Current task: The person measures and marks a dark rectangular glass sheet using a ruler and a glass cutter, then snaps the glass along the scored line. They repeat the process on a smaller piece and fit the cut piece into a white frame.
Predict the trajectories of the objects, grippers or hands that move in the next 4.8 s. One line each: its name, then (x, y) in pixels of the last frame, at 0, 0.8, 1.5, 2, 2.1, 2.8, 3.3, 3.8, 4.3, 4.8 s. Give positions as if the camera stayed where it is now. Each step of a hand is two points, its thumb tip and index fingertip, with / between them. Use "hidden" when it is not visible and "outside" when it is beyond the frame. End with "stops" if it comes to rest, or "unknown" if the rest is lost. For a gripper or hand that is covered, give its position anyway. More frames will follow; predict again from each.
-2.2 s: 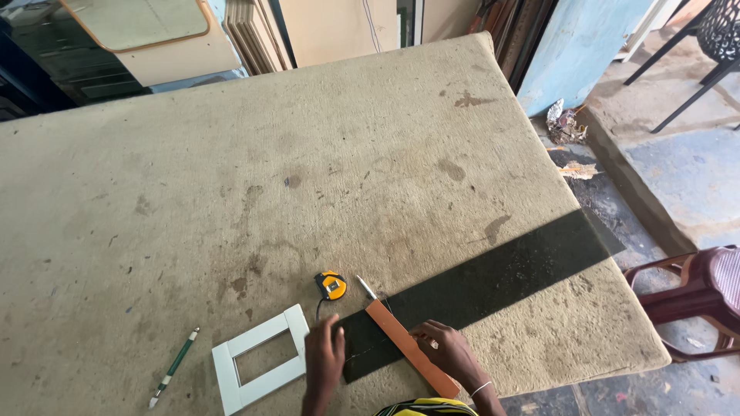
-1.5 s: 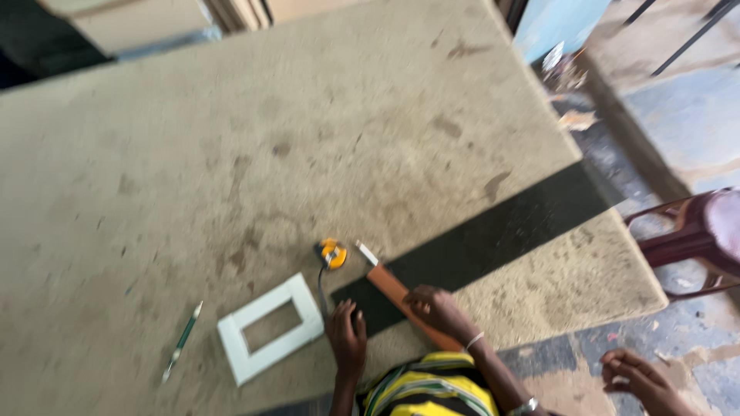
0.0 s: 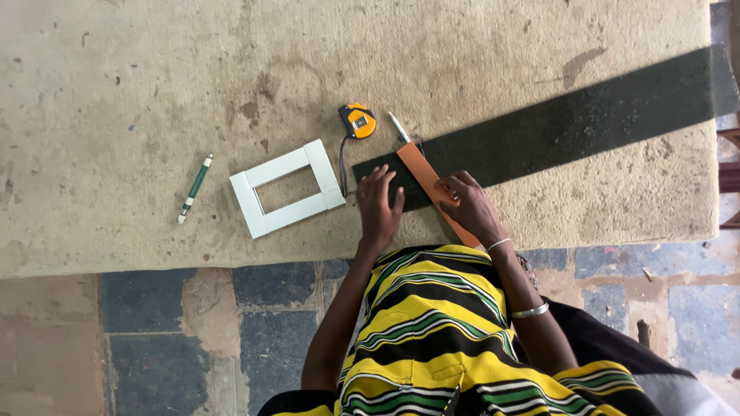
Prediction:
orange-brown wooden ruler: (439, 195) (428, 193) (424, 205) (424, 205) (424, 205) (424, 205) (424, 205) (429, 196) stops
green glass cutter: (195, 187) (195, 187) (195, 187) (195, 187) (208, 194) (263, 156) (469, 189) (530, 196) stops
left hand: (400, 189)/(393, 173) (421, 188)/(407, 154) (402, 196)/(392, 172) (218, 196)/(197, 182) (215, 194)/(196, 182) (256, 169)/(247, 167) (454, 208)/(442, 183) (434, 225)/(423, 163) stops
right hand: (439, 204)/(438, 183) (434, 201)/(433, 185) (429, 200)/(428, 190) (445, 199)/(444, 190) (452, 197)/(451, 190) (453, 197)/(452, 190) (448, 207)/(440, 206) (527, 191)/(504, 198) (514, 188)/(494, 186) (515, 187)/(500, 182)

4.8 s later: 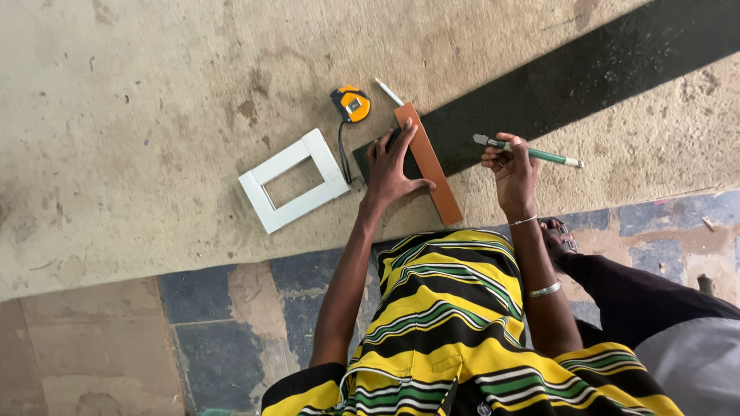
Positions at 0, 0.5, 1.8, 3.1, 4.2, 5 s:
orange-brown wooden ruler: (428, 164) (430, 168) (436, 172) (437, 156) (427, 179) (425, 178)
green glass cutter: (527, 151) (523, 149) (467, 137) (459, 123) (444, 153) (440, 147)
left hand: (437, 194)/(413, 127) (434, 193)/(414, 130) (439, 193)/(418, 128) (440, 177)/(415, 108) (436, 194)/(406, 133) (443, 203)/(410, 136)
right hand: (518, 140)/(501, 137) (505, 139)/(493, 133) (446, 130)/(443, 123) (438, 114)/(434, 100) (428, 142)/(425, 129) (425, 138)/(422, 131)

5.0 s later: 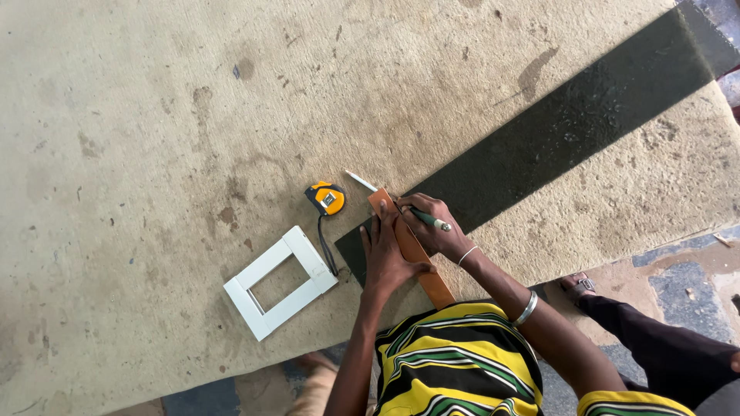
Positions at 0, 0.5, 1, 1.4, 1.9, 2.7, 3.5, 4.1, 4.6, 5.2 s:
orange-brown wooden ruler: (413, 250) (413, 250) (413, 249) (414, 248) (414, 248) (418, 250) (418, 246) (419, 248) (413, 242) (429, 283)
green glass cutter: (423, 216) (426, 213) (431, 206) (435, 213) (425, 221) (421, 232) (461, 286) (507, 276) (469, 280) (504, 297)
left hand: (437, 273)/(391, 209) (436, 276)/(391, 208) (429, 285)/(393, 208) (430, 284)/(394, 208) (432, 283)/(394, 207) (437, 282)/(398, 208) (435, 277)/(398, 206) (434, 277)/(391, 211) (427, 276)/(389, 221) (400, 292)/(377, 267)
right hand: (404, 212)/(401, 204) (405, 210)/(402, 205) (409, 204)/(405, 202) (412, 209)/(406, 203) (407, 215)/(402, 206) (402, 223)/(401, 209) (440, 274)/(440, 268) (479, 263)/(465, 247) (449, 288)/(459, 283) (483, 305)/(487, 304)

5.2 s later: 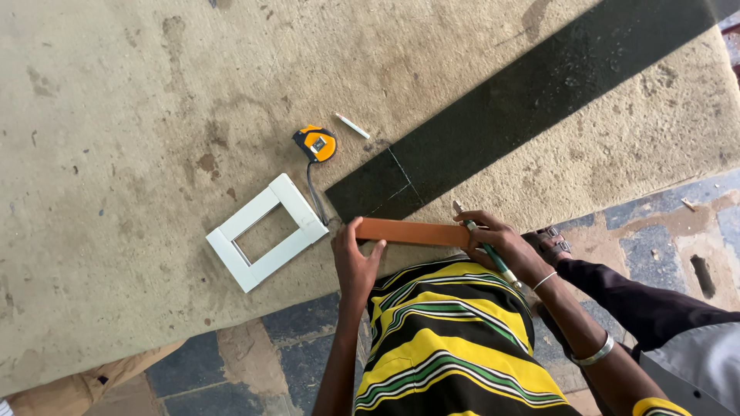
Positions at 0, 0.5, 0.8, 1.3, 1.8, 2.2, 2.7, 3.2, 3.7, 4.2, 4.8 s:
orange-brown wooden ruler: (414, 233) (414, 248) (417, 248) (415, 226) (342, 168) (245, 141) stops
green glass cutter: (488, 246) (489, 248) (494, 247) (489, 227) (483, 185) (496, 195) (488, 197) (478, 197) (495, 204) (492, 211) (458, 199)
left hand: (383, 244)/(361, 219) (375, 253)/(361, 246) (384, 257)/(369, 247) (384, 249)/(362, 223) (336, 206)/(306, 206) (245, 172)/(219, 181) (302, 181)/(286, 171) (397, 232)/(372, 157) (390, 228)/(377, 157) (382, 222)/(372, 159) (387, 222)/(346, 160)
right hand: (467, 254)/(471, 253) (471, 254)/(476, 257) (477, 253)/(482, 257) (471, 237)/(472, 236) (455, 186)/(466, 184) (470, 193)/(477, 192) (463, 199)/(473, 194) (452, 203)/(466, 193) (473, 191)/(476, 190) (483, 187)/(461, 190) (448, 176)/(434, 187)

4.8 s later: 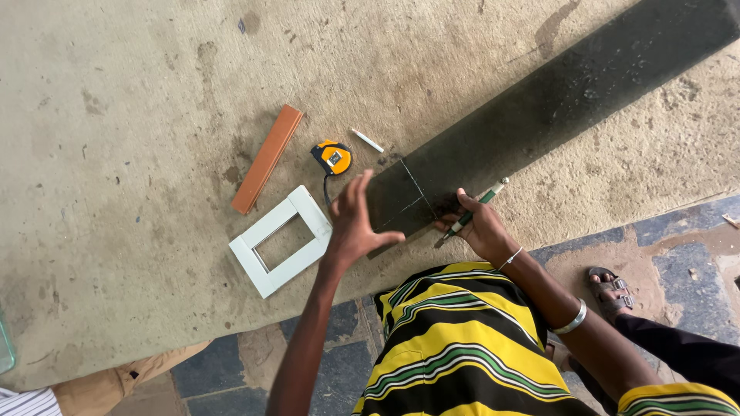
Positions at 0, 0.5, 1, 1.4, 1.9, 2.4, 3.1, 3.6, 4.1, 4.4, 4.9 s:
green glass cutter: (472, 213) (472, 210) (461, 208) (465, 202) (502, 214) (460, 221) (445, 224) (443, 226) (439, 223) stops
long dark glass sheet: (536, 110) (532, 111) (524, 111) (500, 97) (484, 103) (480, 104) (470, 112) stops
left hand: (401, 234)/(363, 174) (346, 229)/(353, 221) (350, 236)/(341, 218) (363, 249)/(356, 230) (348, 243)/(346, 230) (341, 236)/(341, 223) (349, 235)/(340, 223) stops
right hand: (461, 190)/(448, 201) (459, 189)/(447, 197) (446, 191)/(436, 197) (449, 183)/(439, 192) (485, 219)/(483, 212) (468, 234)/(468, 234) (451, 236)/(442, 236) (446, 234)/(436, 234) (444, 233)/(433, 232) stops

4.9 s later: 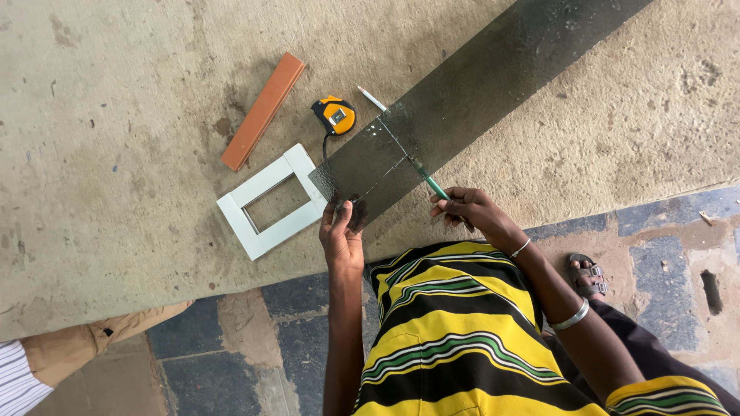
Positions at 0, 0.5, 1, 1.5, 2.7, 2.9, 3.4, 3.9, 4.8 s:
green glass cutter: (441, 193) (437, 195) (418, 168) (409, 155) (409, 150) stops
right hand: (445, 201)/(435, 204) (440, 201)/(430, 208) (431, 191)/(423, 182) (437, 178)/(432, 181) (440, 176)/(440, 181) (439, 176)/(441, 181) (440, 177)/(443, 181) (441, 182)/(444, 182) (444, 181)/(434, 177)

